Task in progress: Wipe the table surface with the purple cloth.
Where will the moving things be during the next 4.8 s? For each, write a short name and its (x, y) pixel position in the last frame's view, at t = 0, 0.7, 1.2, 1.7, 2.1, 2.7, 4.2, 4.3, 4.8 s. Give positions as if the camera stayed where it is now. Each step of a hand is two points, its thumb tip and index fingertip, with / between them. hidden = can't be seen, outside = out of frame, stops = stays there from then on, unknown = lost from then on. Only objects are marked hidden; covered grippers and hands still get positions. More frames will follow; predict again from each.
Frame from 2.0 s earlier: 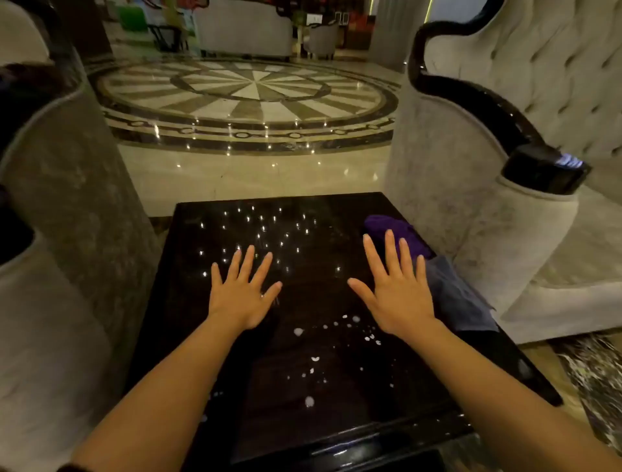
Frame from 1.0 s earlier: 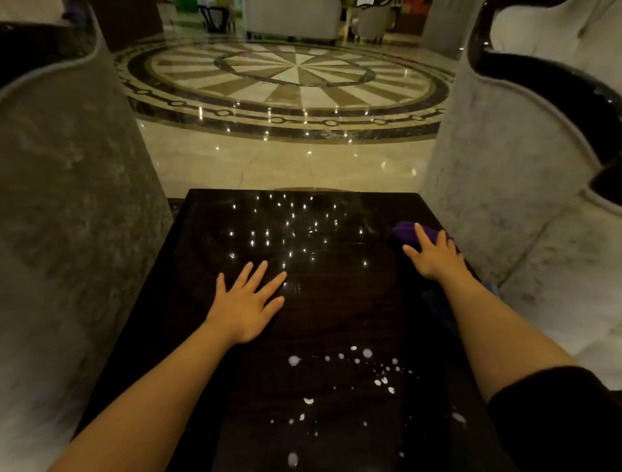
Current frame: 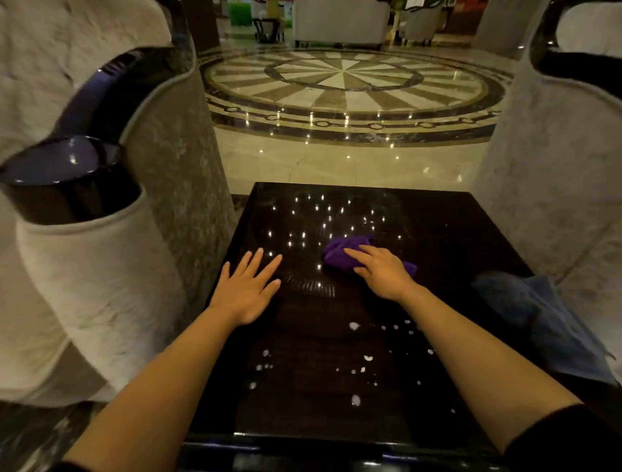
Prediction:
purple cloth: (355, 254) (266, 342) (343, 449) (389, 292) (383, 279) (364, 332) (470, 336) (448, 338) (402, 429)
left hand: (277, 278)/(277, 251) (232, 318)/(231, 282) (252, 344)/(252, 310) (253, 343)/(251, 309) (254, 342)/(254, 308) (302, 354)/(302, 319) stops
right hand: (354, 265)/(345, 245) (276, 352)/(251, 333) (360, 438)/(330, 439) (409, 294)/(383, 287) (388, 285)/(376, 264) (371, 340)/(349, 320) (463, 333)/(461, 310) (437, 334)/(438, 309) (385, 432)/(375, 386)

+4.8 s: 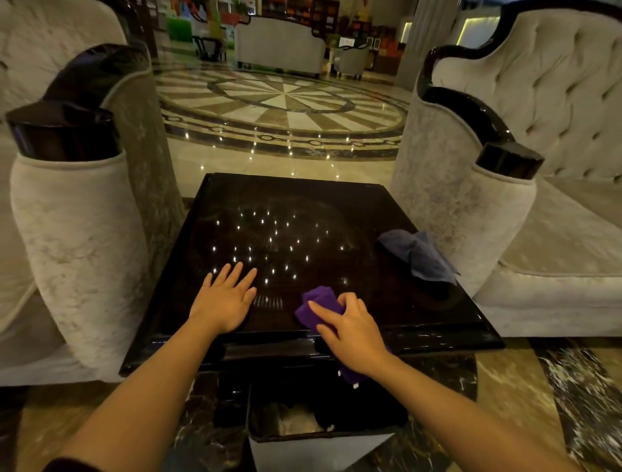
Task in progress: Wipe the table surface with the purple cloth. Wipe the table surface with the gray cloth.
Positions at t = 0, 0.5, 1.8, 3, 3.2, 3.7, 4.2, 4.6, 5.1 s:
purple cloth: (326, 313) (328, 331) (335, 330) (393, 201) (388, 201) (378, 205) (387, 209) stops
gray cloth: (419, 255) (419, 255) (419, 255) (419, 255) (419, 255) (419, 255) (419, 255) (419, 255) (397, 241)
left hand: (253, 287)/(252, 265) (254, 285)/(251, 264) (253, 286)/(251, 264) (276, 242)/(271, 224) (276, 243)/(271, 224) (276, 244)/(272, 225) (275, 238)/(271, 220) (253, 246)/(250, 227) (227, 267)/(226, 248)
right hand: (316, 323)/(309, 296) (331, 364)/(320, 335) (336, 399)/(329, 335) (390, 195)/(392, 175) (386, 199)/(389, 187) (376, 204)/(381, 197) (397, 223)/(402, 206) (399, 255)/(405, 231) (385, 248)/(395, 234)

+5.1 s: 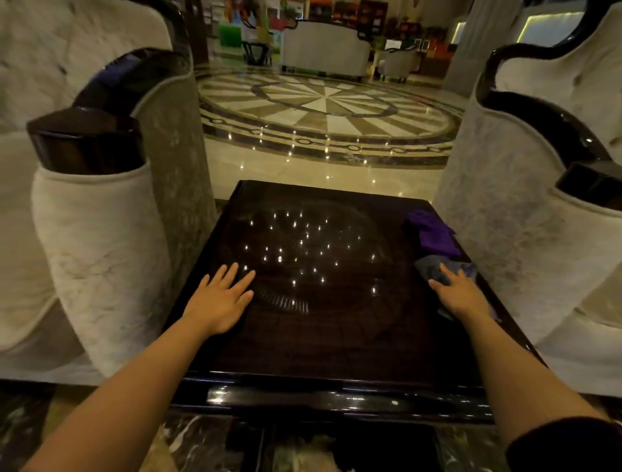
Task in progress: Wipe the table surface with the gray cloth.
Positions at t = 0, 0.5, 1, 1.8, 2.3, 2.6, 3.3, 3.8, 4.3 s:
gray cloth: (447, 275) (355, 272) (282, 315) (454, 275) (447, 311) (408, 341) (326, 397) (460, 278) (454, 281)
left hand: (249, 289)/(250, 266) (249, 289)/(250, 266) (248, 291)/(250, 267) (279, 311)/(280, 285) (276, 318)/(279, 292) (278, 318)/(279, 292) (278, 318)/(280, 292) (283, 300)/(284, 272) (295, 286)/(292, 261)
right hand: (430, 280)/(442, 263) (339, 277)/(342, 256) (277, 336)/(264, 307) (451, 276)/(443, 255) (443, 297)/(438, 291) (399, 356)/(398, 320) (345, 396)/(332, 359) (459, 275)/(468, 259) (439, 276)/(454, 264)

